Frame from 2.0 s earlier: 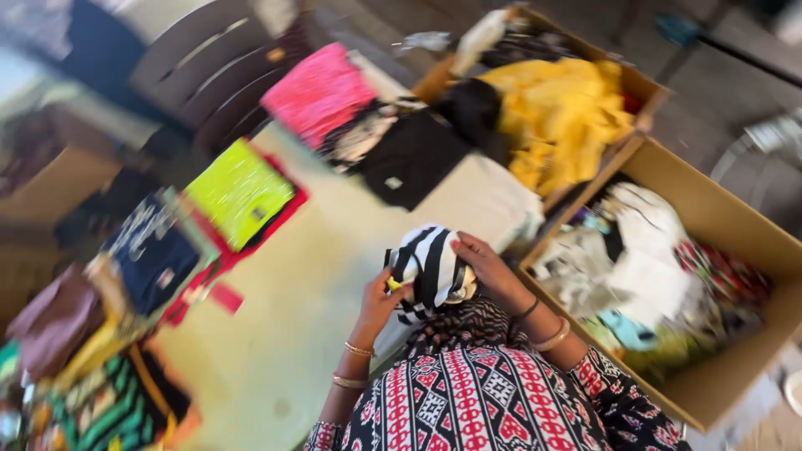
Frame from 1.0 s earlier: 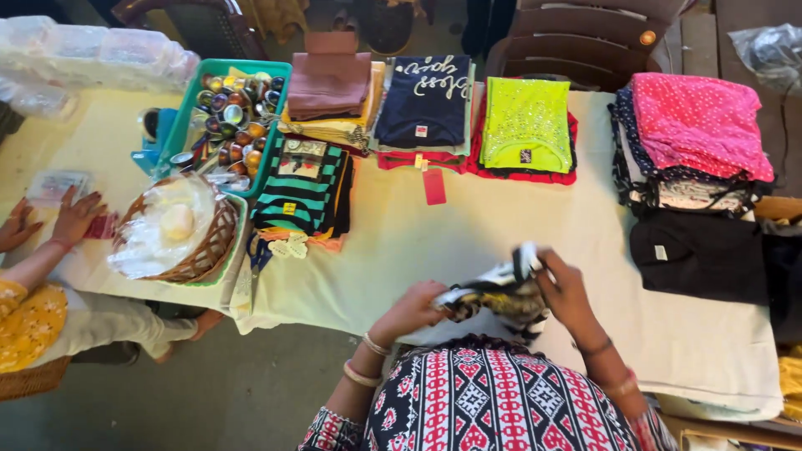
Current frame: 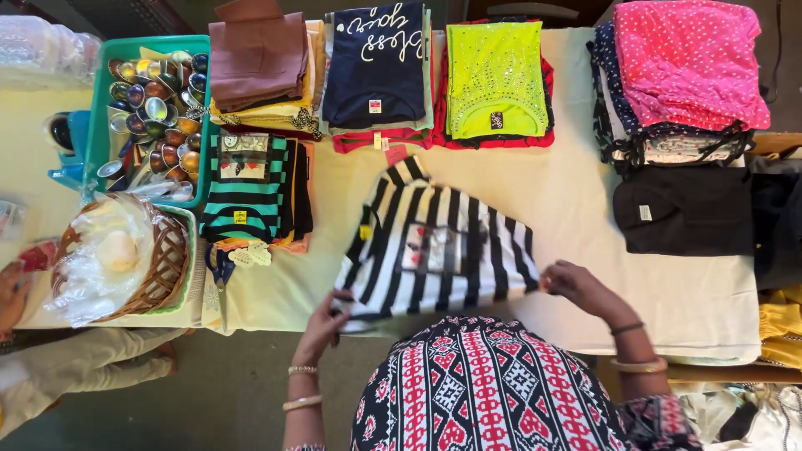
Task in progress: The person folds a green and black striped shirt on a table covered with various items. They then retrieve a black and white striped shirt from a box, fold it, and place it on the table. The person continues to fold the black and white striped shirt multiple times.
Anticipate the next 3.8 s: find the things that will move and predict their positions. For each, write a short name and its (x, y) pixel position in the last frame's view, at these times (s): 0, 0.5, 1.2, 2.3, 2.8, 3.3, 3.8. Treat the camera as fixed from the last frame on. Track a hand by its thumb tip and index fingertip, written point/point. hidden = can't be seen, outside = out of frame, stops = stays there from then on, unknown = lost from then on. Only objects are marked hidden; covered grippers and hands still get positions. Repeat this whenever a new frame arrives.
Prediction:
black and white striped shirt: (435, 248) (450, 258) (448, 261) (450, 206) (471, 191) (469, 206) (467, 204)
left hand: (348, 310)/(346, 292) (386, 208)/(371, 200) (381, 215)/(374, 213) (336, 176)/(338, 167) (365, 235)/(366, 227) (368, 253)/(369, 245) (370, 251)/(368, 241)
right hand: (548, 287)/(544, 284) (517, 231)/(517, 205) (521, 230)/(525, 217) (568, 183)/(563, 165) (573, 238)/(568, 223) (564, 247)/(559, 236) (556, 242)/(562, 229)

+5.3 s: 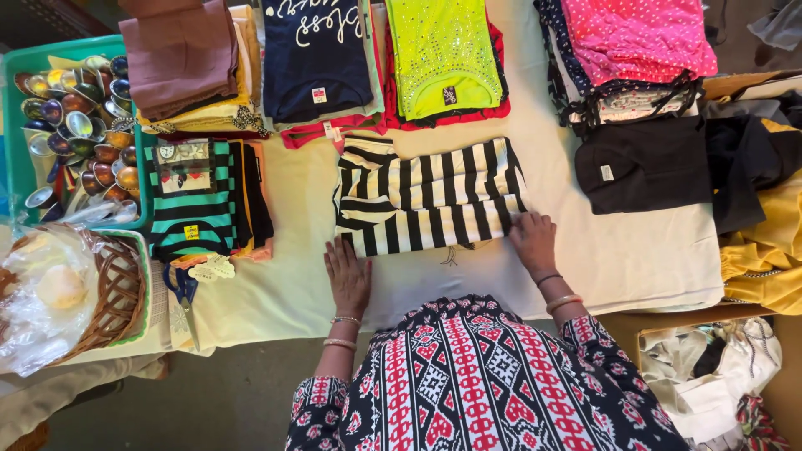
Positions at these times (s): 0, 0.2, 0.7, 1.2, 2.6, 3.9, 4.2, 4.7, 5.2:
left hand: (370, 259)/(344, 237) (413, 264)/(406, 249) (392, 254)/(385, 240) (394, 245)/(379, 216) (393, 244)/(379, 216) (332, 175)/(322, 172) (380, 241)/(357, 217) (336, 250)/(324, 245) (345, 197)/(322, 182)
right hand: (513, 228)/(515, 222) (459, 242)/(458, 235) (520, 192)/(522, 191) (512, 175)/(518, 173) (514, 212)/(517, 198) (460, 228)/(464, 197) (460, 229)/(465, 197) (461, 226)/(465, 196) (457, 219)/(459, 195)

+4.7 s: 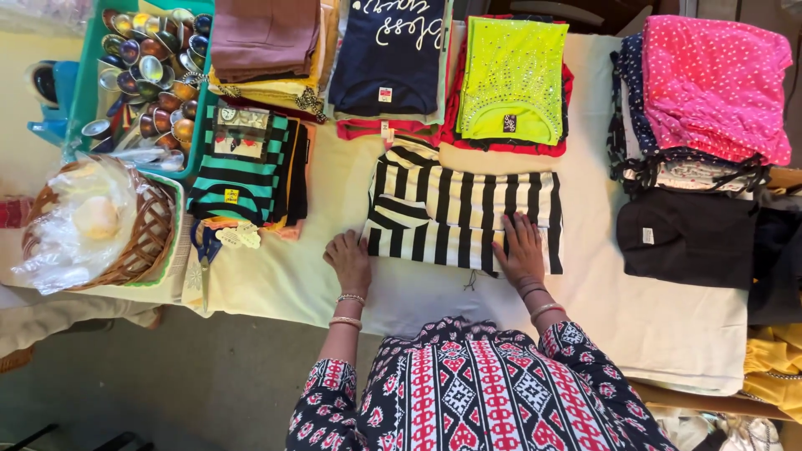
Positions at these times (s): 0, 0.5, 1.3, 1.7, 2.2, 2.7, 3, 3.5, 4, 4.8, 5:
black and white striped shirt: (464, 215) (460, 214) (456, 212) (462, 212) (462, 210) (455, 214) (458, 208) (458, 212) (467, 220) (460, 236) (465, 233)
left hand: (364, 239)/(354, 232) (383, 189)/(363, 170) (454, 249)/(460, 221) (456, 250)/(461, 219) (477, 258)/(485, 227) (483, 288)/(505, 267) (469, 272)/(484, 262) (466, 278)/(477, 254) (391, 172)/(373, 157) (377, 217)/(377, 209) (397, 196)/(386, 181)
right hand: (494, 243)/(505, 215) (492, 236)/(499, 213) (494, 169)/(499, 162) (479, 230)/(478, 203) (541, 178)/(541, 168) (517, 169)/(520, 157) (533, 238)/(545, 225) (544, 271)/(545, 266) (543, 197)/(564, 178) (560, 238)/(551, 232) (530, 236)/(538, 211)

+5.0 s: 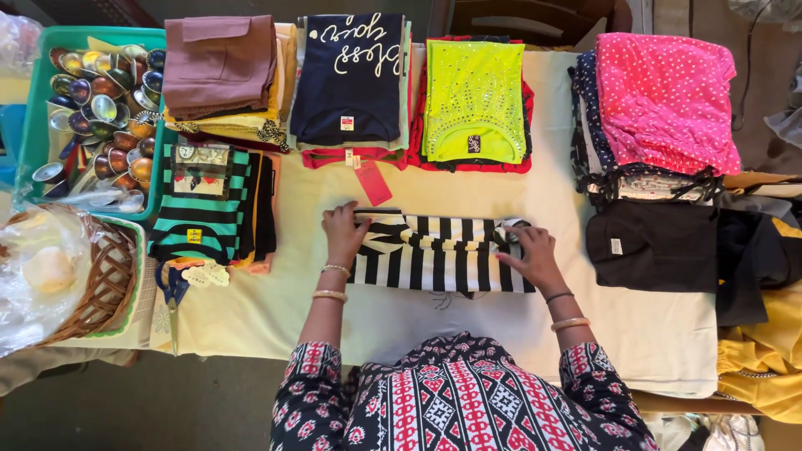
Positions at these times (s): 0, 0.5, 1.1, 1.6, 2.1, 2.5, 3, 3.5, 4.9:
left hand: (368, 219)/(357, 205) (364, 228)/(363, 222) (373, 248)/(368, 236) (384, 241)/(366, 210) (415, 287)/(415, 256) (372, 259)/(372, 254) (345, 253)/(340, 241) (365, 230)/(359, 216) (353, 214)/(340, 211)
right hand: (502, 252)/(508, 227) (530, 245)/(534, 239) (507, 251)/(516, 235) (533, 258)/(523, 250) (504, 237)/(503, 221) (468, 245)/(460, 235) (385, 238)/(388, 234) (395, 205)/(394, 203) (421, 248)/(418, 239)

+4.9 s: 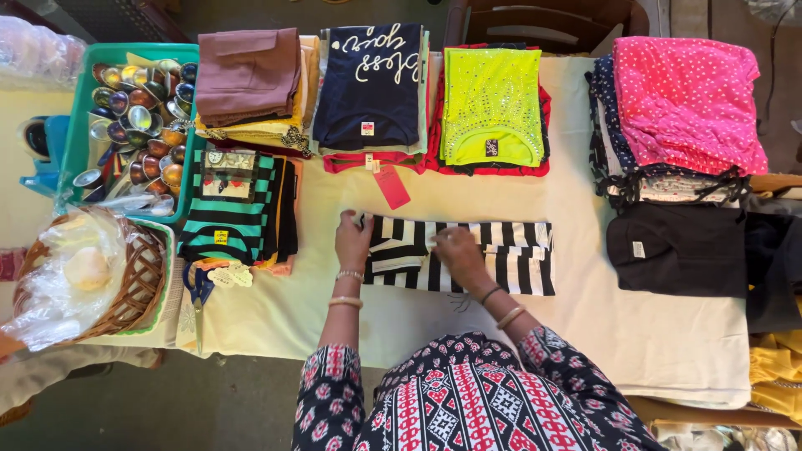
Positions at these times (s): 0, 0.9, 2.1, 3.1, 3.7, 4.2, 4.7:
black and white striped shirt: (457, 256) (446, 251) (446, 251) (447, 248) (412, 246) (407, 244) (403, 244)
left hand: (368, 218)/(355, 215) (405, 236)/(379, 212) (458, 269)/(454, 238) (468, 264)/(461, 232) (394, 230)/(415, 222) (377, 235)/(369, 216) (394, 239)/(379, 212)
right hand: (433, 251)/(431, 242) (522, 243)/(546, 240) (540, 259)/(535, 252) (524, 238)/(556, 220) (435, 227)/(444, 211) (466, 223)/(460, 219) (431, 240)/(432, 217)

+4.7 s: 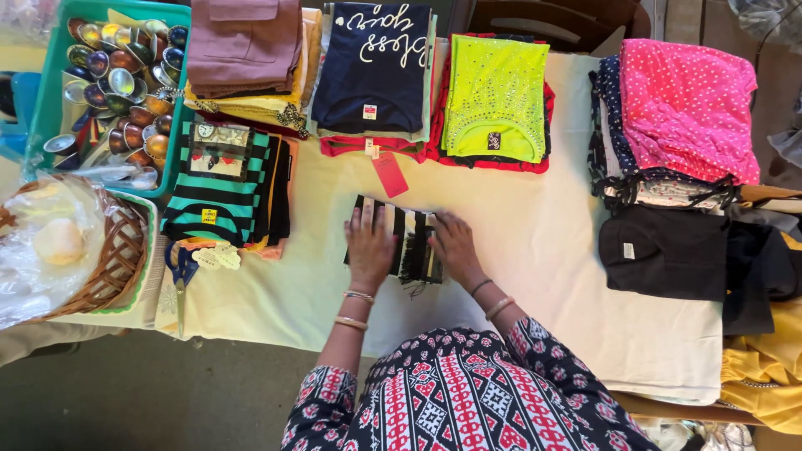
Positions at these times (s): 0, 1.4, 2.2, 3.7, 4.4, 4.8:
black and white striped shirt: (401, 242) (400, 246) (391, 241) (401, 258) (396, 265) (397, 265)
left hand: (392, 236)/(378, 208) (410, 239)/(400, 210) (404, 246)/(406, 222) (354, 289)/(366, 278) (375, 304)/(372, 300) (376, 310)/(367, 299)
right hand: (430, 239)/(432, 216) (407, 256)/(420, 216) (414, 248)/(428, 217) (444, 265)/(434, 253) (432, 307)/(432, 301) (433, 308)/(432, 296)

